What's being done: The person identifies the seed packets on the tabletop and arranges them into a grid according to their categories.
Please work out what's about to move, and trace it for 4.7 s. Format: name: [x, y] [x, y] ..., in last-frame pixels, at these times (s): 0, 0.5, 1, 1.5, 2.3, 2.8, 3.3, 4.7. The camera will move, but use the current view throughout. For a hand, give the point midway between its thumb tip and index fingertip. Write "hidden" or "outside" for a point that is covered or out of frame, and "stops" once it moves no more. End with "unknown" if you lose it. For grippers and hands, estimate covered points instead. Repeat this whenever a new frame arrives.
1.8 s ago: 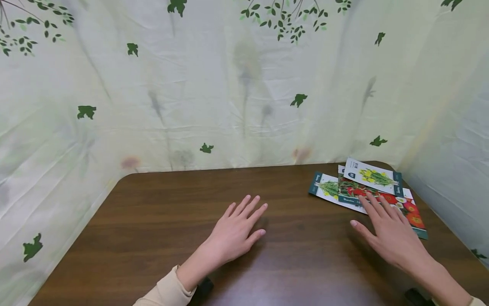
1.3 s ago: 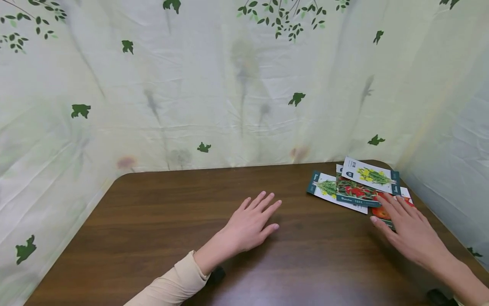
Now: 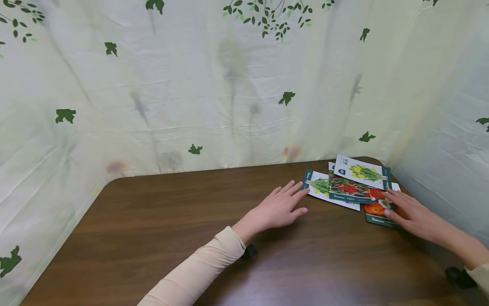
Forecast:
left hand: [301, 200] [316, 199] [321, 200] [331, 197] [353, 214] [364, 230] [370, 235] unknown
right hand: [375, 204] [372, 208] [372, 208] [373, 208] [362, 199] [347, 191] [342, 194] [339, 195]

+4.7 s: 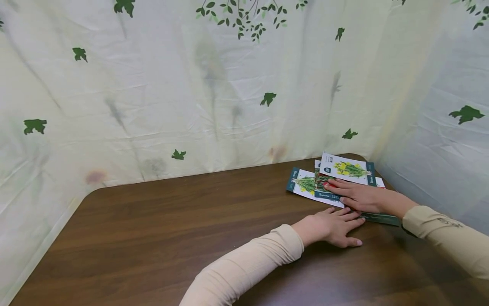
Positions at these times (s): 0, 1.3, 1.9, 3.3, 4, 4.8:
red and white poppy seed packet: hidden [371, 206] [370, 209] [368, 222] [368, 228] [368, 236]

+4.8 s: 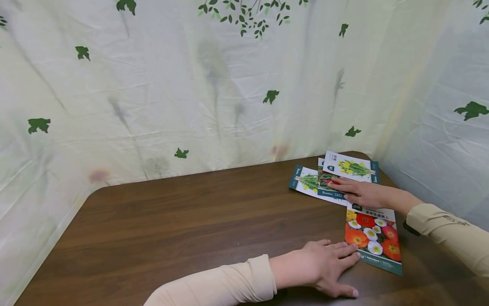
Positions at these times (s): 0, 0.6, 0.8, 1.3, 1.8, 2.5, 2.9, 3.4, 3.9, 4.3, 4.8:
red and white poppy seed packet: [372, 234] [372, 238] [371, 240] [369, 243] [362, 239] [355, 237] [351, 236] [346, 233] stops
left hand: [354, 274] [352, 283] [352, 285] [351, 289] [350, 288] [347, 288] [345, 287] [344, 272] [339, 252] [337, 244] [336, 246]

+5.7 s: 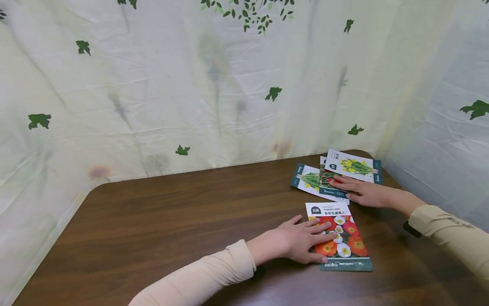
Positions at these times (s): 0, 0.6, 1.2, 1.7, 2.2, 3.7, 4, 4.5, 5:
red and white poppy seed packet: [336, 235] hidden hidden [329, 237] [324, 239] [301, 243] [296, 244] hidden hidden

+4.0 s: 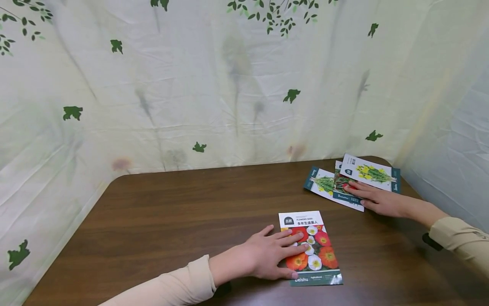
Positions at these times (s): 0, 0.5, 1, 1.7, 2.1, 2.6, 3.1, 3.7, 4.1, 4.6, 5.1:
red and white poppy seed packet: [308, 247] hidden hidden [274, 252] [266, 254] [257, 257] [249, 257] stops

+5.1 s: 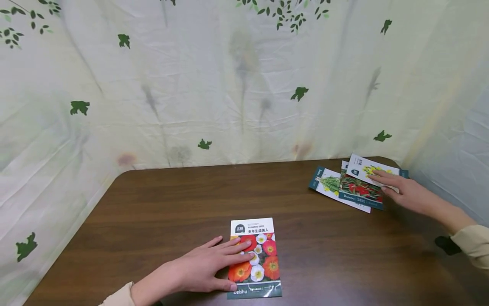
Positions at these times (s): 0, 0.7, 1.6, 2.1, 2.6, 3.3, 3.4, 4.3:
yellow dandelion seed packet: [377, 174] [377, 174] [379, 176] [380, 177] [381, 178] [385, 181] [387, 182] [391, 188]
right hand: [367, 185] [378, 180] [378, 183] [380, 187] [380, 189] [378, 189] [377, 191] [381, 196]

